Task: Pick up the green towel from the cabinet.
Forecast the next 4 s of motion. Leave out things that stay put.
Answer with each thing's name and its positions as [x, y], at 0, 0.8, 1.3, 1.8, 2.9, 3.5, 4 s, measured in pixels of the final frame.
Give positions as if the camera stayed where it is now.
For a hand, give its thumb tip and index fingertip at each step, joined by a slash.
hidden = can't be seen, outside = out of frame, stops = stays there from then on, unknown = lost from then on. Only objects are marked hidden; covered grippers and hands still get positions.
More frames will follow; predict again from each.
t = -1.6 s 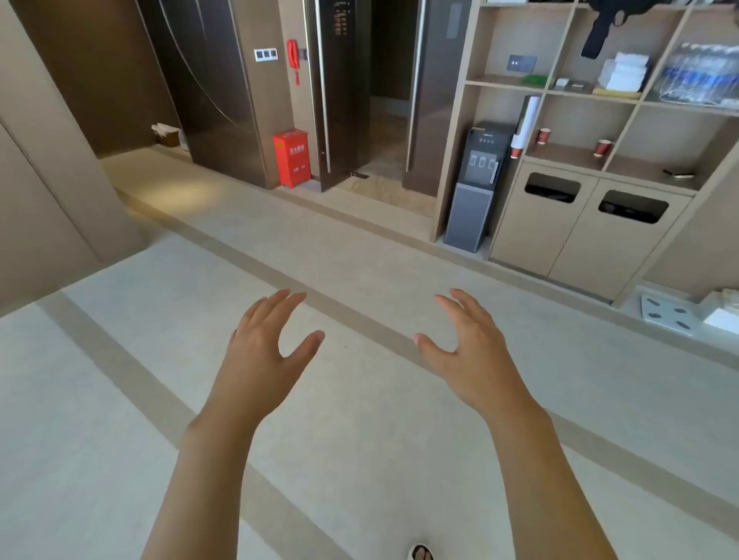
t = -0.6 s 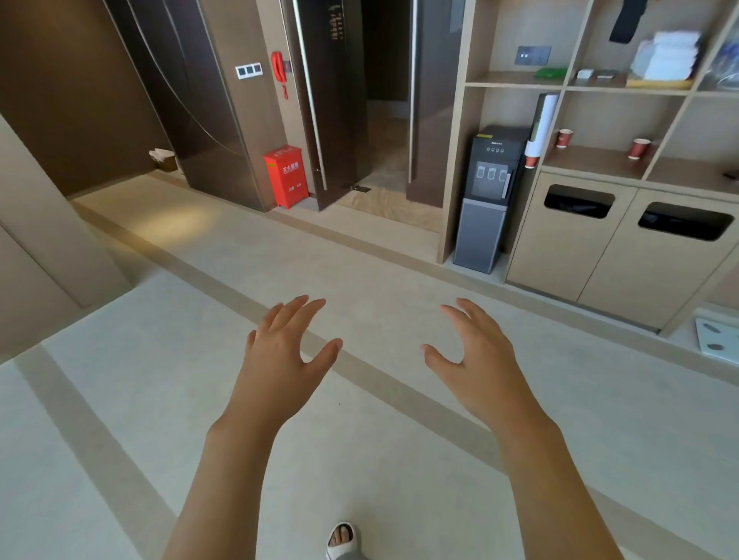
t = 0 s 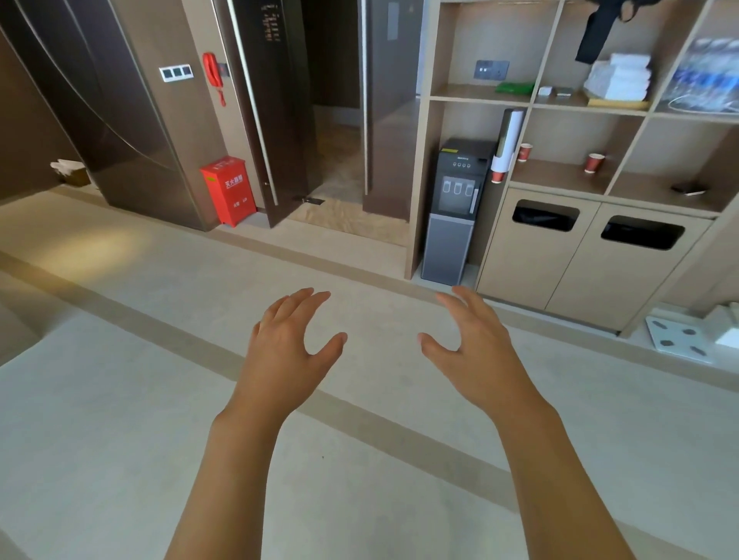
left hand: [342, 331]/[326, 288] [418, 208]/[406, 185] [445, 177]/[436, 158] [422, 139]/[415, 125] [444, 112]/[442, 102] [470, 105]/[467, 96] [471, 91]/[470, 83]
right hand: [421, 331]/[439, 289] [470, 213]/[479, 191] [488, 189]/[496, 172] [455, 148]/[463, 133] [472, 116]/[478, 106] [492, 112]/[498, 104] [493, 97]/[499, 90]

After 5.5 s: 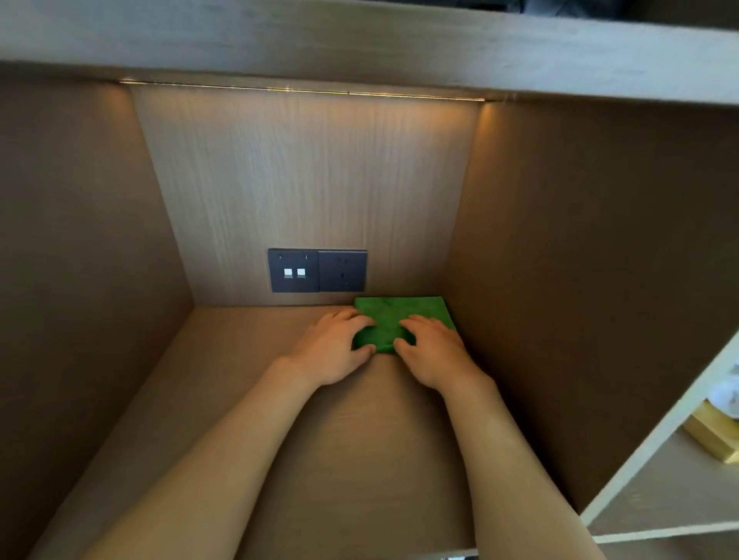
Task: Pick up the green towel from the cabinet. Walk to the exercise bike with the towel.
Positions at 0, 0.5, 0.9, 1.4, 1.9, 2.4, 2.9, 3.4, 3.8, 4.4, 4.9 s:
green towel: [402, 321] [399, 333] [389, 363] [354, 443] [353, 523] [370, 547] outside outside hidden hidden hidden
left hand: [375, 347]/[373, 319] [373, 354]/[369, 335] [363, 387]/[361, 364] [320, 493]/[320, 456] [326, 537]/[324, 476] outside/[333, 537] outside unknown
right hand: [394, 338]/[402, 317] [393, 358]/[402, 332] [381, 393]/[391, 362] [346, 503]/[355, 445] [362, 522]/[355, 457] outside/[357, 509] outside outside unknown

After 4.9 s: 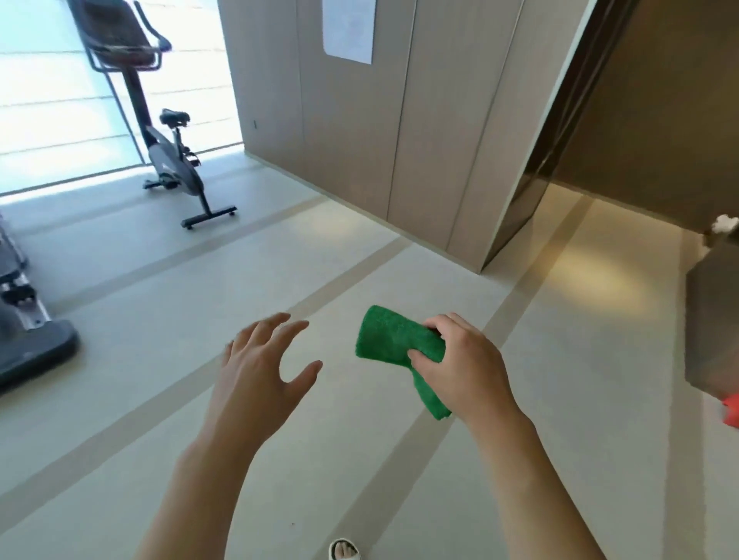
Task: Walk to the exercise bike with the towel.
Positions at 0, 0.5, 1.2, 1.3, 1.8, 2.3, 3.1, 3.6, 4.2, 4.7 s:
green towel: [403, 348] [302, 267] [217, 223] [205, 215] [164, 185] [162, 148] [184, 129] [147, 109] [149, 101] [167, 80]
left hand: [320, 362]/[307, 321] [231, 287]/[213, 259] [164, 230]/[150, 212] [153, 216]/[141, 199] [129, 183]/[124, 166] [147, 151]/[143, 135] [166, 123]/[168, 114] [137, 102]/[141, 95] [135, 100]/[140, 91] [157, 79]/[157, 70]
right hand: [413, 351]/[421, 340] [311, 268]/[312, 257] [225, 225]/[225, 216] [212, 215]/[213, 208] [169, 184]/[169, 179] [168, 149]/[166, 143] [183, 121]/[183, 121] [146, 101]/[148, 94] [154, 97]/[148, 88] [179, 80]/[174, 75]

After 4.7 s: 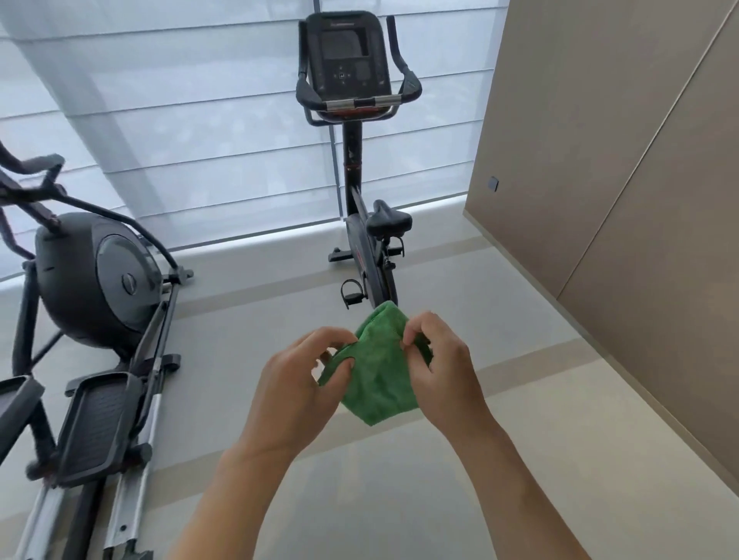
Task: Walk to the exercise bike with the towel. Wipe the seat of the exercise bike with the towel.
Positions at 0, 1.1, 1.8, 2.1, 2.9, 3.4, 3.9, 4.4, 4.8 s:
green towel: [379, 367] [337, 216] [358, 194] [382, 186] [383, 208] [379, 218] [383, 204] [390, 215] [375, 204]
left hand: [346, 366]/[354, 344] [298, 209]/[301, 201] [322, 185]/[324, 180] [352, 178]/[355, 174] [359, 192]/[364, 193] [361, 209]/[367, 210] [358, 214]/[364, 216] [369, 215]/[373, 212] [357, 218]/[362, 215]
right hand: [417, 346]/[407, 344] [337, 222]/[337, 210] [364, 198]/[359, 188] [386, 188]/[383, 182] [384, 209]/[388, 203] [381, 223]/[384, 214] [384, 199]/[387, 198] [391, 217]/[393, 210] [374, 198]/[376, 197]

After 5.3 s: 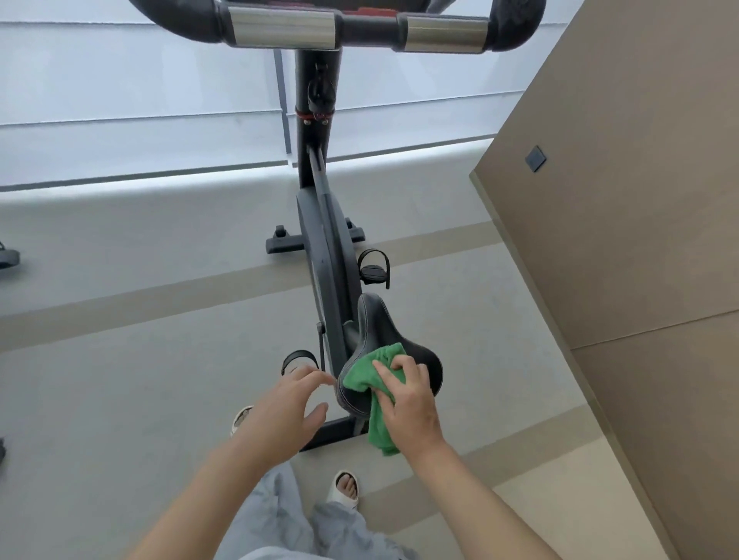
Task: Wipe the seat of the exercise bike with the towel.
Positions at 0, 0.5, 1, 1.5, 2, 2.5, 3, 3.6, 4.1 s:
green towel: [378, 383] [350, 351] [352, 416] [396, 366] [411, 351] [406, 338] [404, 319] [383, 330] [390, 309]
left hand: [324, 402]/[334, 380] [295, 400]/[307, 383] [305, 414]/[320, 398] [353, 413]/[357, 380] [373, 401]/[375, 360] [373, 400]/[374, 366] [373, 404]/[372, 367] [372, 422]/[362, 391] [370, 413]/[360, 385]
right hand: [379, 390]/[379, 363] [347, 342]/[350, 335] [362, 416]/[352, 394] [400, 353]/[404, 337] [395, 336]/[407, 323] [396, 337]/[404, 328] [383, 306]/[391, 312] [365, 339]/[393, 299] [351, 295]/[365, 293]

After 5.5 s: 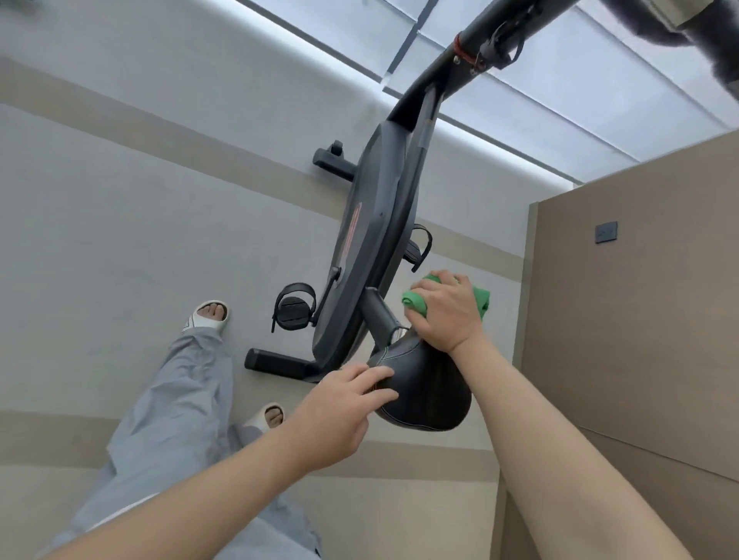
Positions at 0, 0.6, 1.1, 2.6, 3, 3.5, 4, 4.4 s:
green towel: [445, 300] [404, 379] [429, 330] [456, 335] [471, 379] [469, 377] [479, 381] [431, 439]
left hand: [357, 411]/[391, 393] [310, 343]/[335, 334] [324, 332]/[349, 326] [418, 388]/[436, 361] [422, 388]/[437, 361] [422, 387]/[437, 361] [428, 390]/[434, 363] [425, 399]/[434, 367]
right hand: [406, 307]/[417, 308] [347, 402]/[352, 380] [374, 334]/[391, 339] [447, 314]/[450, 302] [458, 368]/[455, 345] [465, 373]/[460, 356] [491, 371]/[465, 367] [434, 432]/[450, 430]

